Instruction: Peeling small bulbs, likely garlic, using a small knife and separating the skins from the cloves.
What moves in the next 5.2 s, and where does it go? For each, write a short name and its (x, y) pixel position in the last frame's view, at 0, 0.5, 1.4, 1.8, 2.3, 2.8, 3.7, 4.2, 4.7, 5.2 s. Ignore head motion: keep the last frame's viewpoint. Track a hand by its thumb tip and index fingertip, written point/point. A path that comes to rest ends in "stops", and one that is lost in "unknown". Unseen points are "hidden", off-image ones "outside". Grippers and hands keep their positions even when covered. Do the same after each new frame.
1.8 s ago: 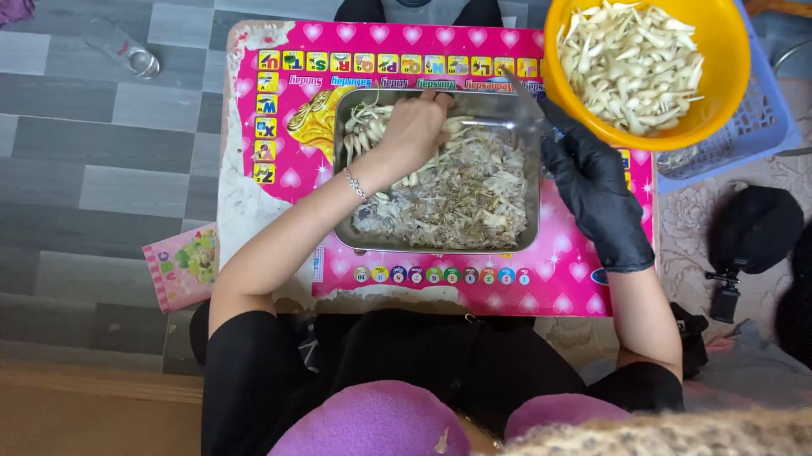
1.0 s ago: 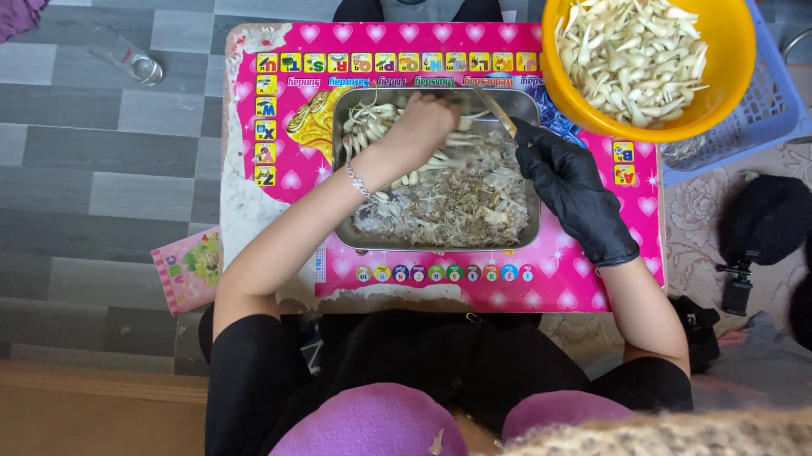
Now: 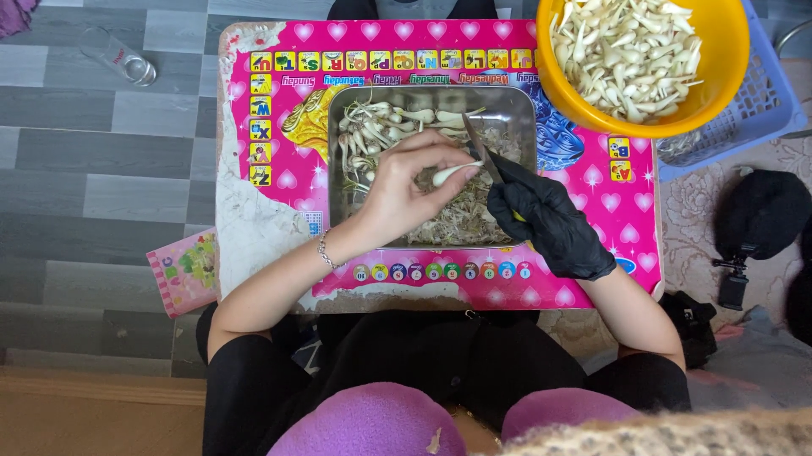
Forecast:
small knife with yellow handle: (490, 166) (482, 169) (487, 164) (491, 166) (483, 164) (474, 166) stops
small white garlic bulb: (450, 174) (449, 180) (453, 165) (470, 159) (470, 164) hidden hidden hidden hidden hidden
left hand: (472, 172)/(477, 166) (469, 175)/(473, 172) (471, 166)/(477, 159) (468, 163)/(479, 158) (466, 170)/(475, 166) (466, 175)/(472, 175) (467, 179)/(472, 181) stops

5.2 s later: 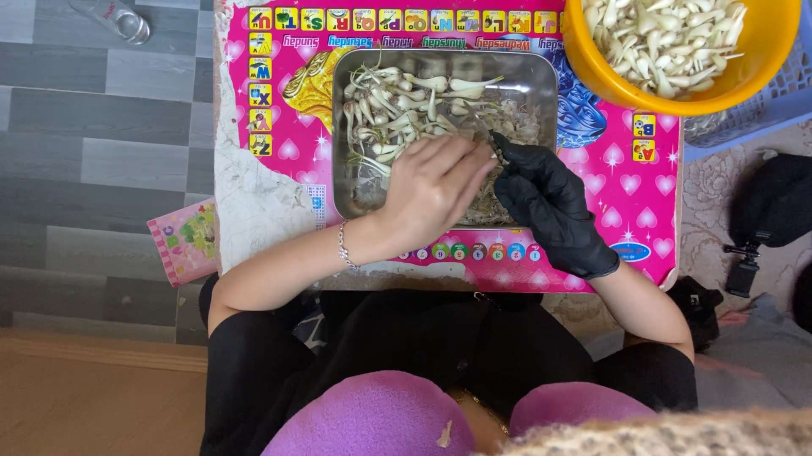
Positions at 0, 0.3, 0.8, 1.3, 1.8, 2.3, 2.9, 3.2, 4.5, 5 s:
small knife with yellow handle: (491, 148) (497, 147) (509, 148) (504, 154) (495, 154) (499, 153) (520, 142) (504, 155) (472, 180) (479, 191)
small white garlic bulb: hidden hidden (478, 147) (468, 143) (476, 123) (480, 124) (478, 121) (478, 122) (481, 139) (484, 141)
left hand: (489, 165)/(490, 161) (486, 164)/(496, 163) (477, 140)/(498, 142) (481, 148)/(495, 146) (484, 138)/(493, 101) (480, 139)/(492, 99) (476, 137)/(486, 98) (478, 140)/(487, 100) (482, 149)/(490, 129) (484, 144)/(495, 129)
right hand: (513, 182)/(505, 152) (516, 174)/(507, 145) (525, 178)/(510, 129) (523, 185)/(507, 144) (517, 188)/(503, 156) (527, 185)/(499, 140) (537, 174)/(510, 117) (521, 187)/(509, 123) (502, 203)/(482, 171) (502, 206)/(489, 169)

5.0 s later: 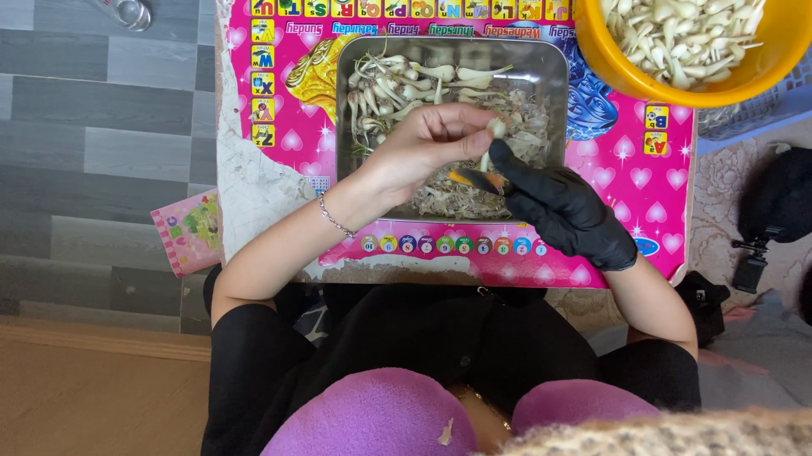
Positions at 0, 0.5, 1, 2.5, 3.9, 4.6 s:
small knife with yellow handle: (487, 182) (490, 175) (490, 173) (501, 160) (497, 162) (517, 148)
small white garlic bulb: (495, 130) (498, 133) (499, 136) (504, 143) (503, 151) (499, 138)
left hand: (495, 134)/(506, 119) (494, 135)/(509, 127) (492, 137)/(506, 129) (493, 155)/(505, 132) (492, 162)/(498, 168) (489, 144)/(505, 141)
right hand: (511, 199)/(498, 160) (514, 198)/(500, 162) (515, 198)/(498, 166) (523, 182)/(516, 130) (513, 178)/(520, 150) (541, 167)/(528, 137)

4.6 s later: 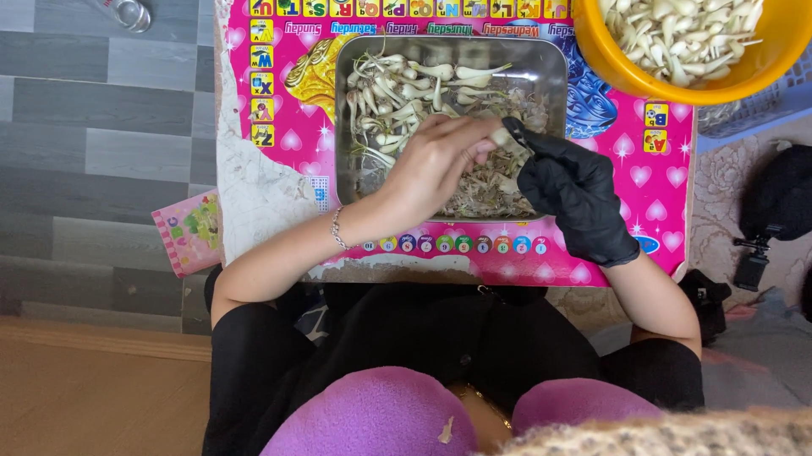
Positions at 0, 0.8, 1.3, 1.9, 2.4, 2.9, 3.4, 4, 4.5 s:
small knife with yellow handle: (515, 147) (500, 162) (491, 164) (488, 165) (489, 162) (488, 164) (501, 146) (518, 134) (498, 162)
small white garlic bulb: (497, 137) (503, 149) hidden hidden hidden hidden (496, 158) (496, 152) (511, 152)
left hand: (487, 143)/(503, 140) (479, 148)/(494, 154) (476, 156)/(474, 177) (469, 162)/(485, 175) (475, 160)/(484, 172) (470, 171)/(478, 187) (498, 169)/(496, 178) (494, 162)/(502, 152) (488, 154)/(489, 150)
right hand: (540, 166)/(526, 136) (517, 177)/(508, 133) (504, 182)/(508, 149) (506, 181)/(502, 154) (509, 181)/(506, 153) (507, 180)/(505, 152) (522, 171)/(520, 147) (538, 159)/(519, 158) (508, 185)/(509, 125)

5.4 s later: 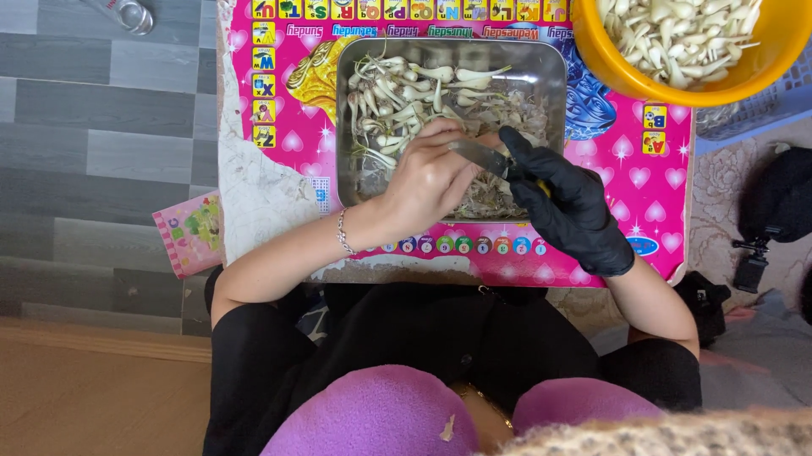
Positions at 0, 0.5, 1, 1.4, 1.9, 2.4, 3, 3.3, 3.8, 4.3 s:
small knife with yellow handle: (495, 162) (493, 159) (492, 157) (529, 142) (548, 138) (507, 152) (504, 161) (503, 165) (502, 166) (528, 136)
left hand: (489, 153)/(488, 163) (488, 160)/(488, 168) (490, 160)/(492, 166) (491, 146)/(504, 140) (492, 146)/(507, 140) (493, 150)/(507, 130) (492, 159)/(505, 142) (493, 166)/(502, 160) (493, 162)/(506, 156) (499, 176)/(507, 152)
right hand: (516, 185)/(517, 146) (512, 184)/(517, 150) (511, 179)/(514, 152) (542, 163)/(531, 141) (546, 155)/(516, 144) (524, 173)/(512, 135) (525, 181)/(521, 150) (526, 185)/(521, 159) (522, 187)/(519, 164) (549, 166)/(530, 159)

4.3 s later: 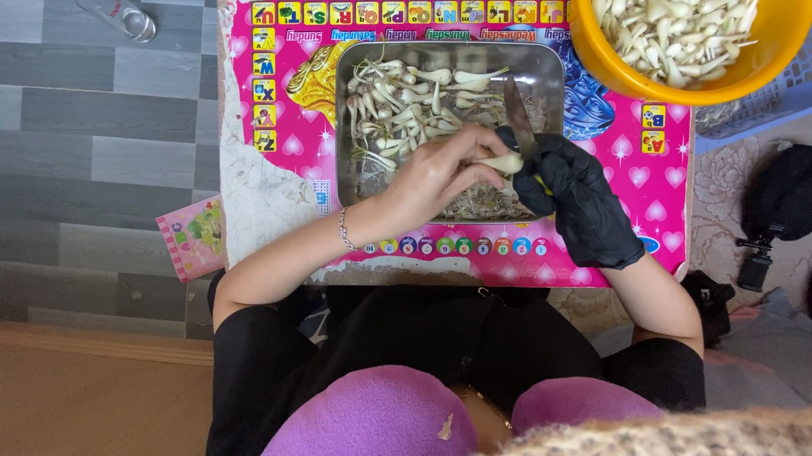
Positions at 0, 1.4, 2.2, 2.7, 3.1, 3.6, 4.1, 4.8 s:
small knife with yellow handle: (525, 137) (500, 180) (497, 178) (498, 187) (498, 178) (501, 176) (497, 180) (499, 188)
left hand: (497, 177)/(504, 153) (486, 161)/(506, 155) (487, 173)/(500, 166) (490, 173)/(507, 165) (492, 172)/(505, 170) (489, 156)/(502, 146) (492, 162)/(505, 154) (496, 171)/(501, 164)
right hand: (547, 167)/(528, 160) (512, 191)/(509, 158) (511, 191)/(518, 166) (526, 198)/(516, 171) (515, 194)/(518, 168) (524, 188)/(515, 141) (522, 195)/(517, 165) (519, 200)/(515, 177)

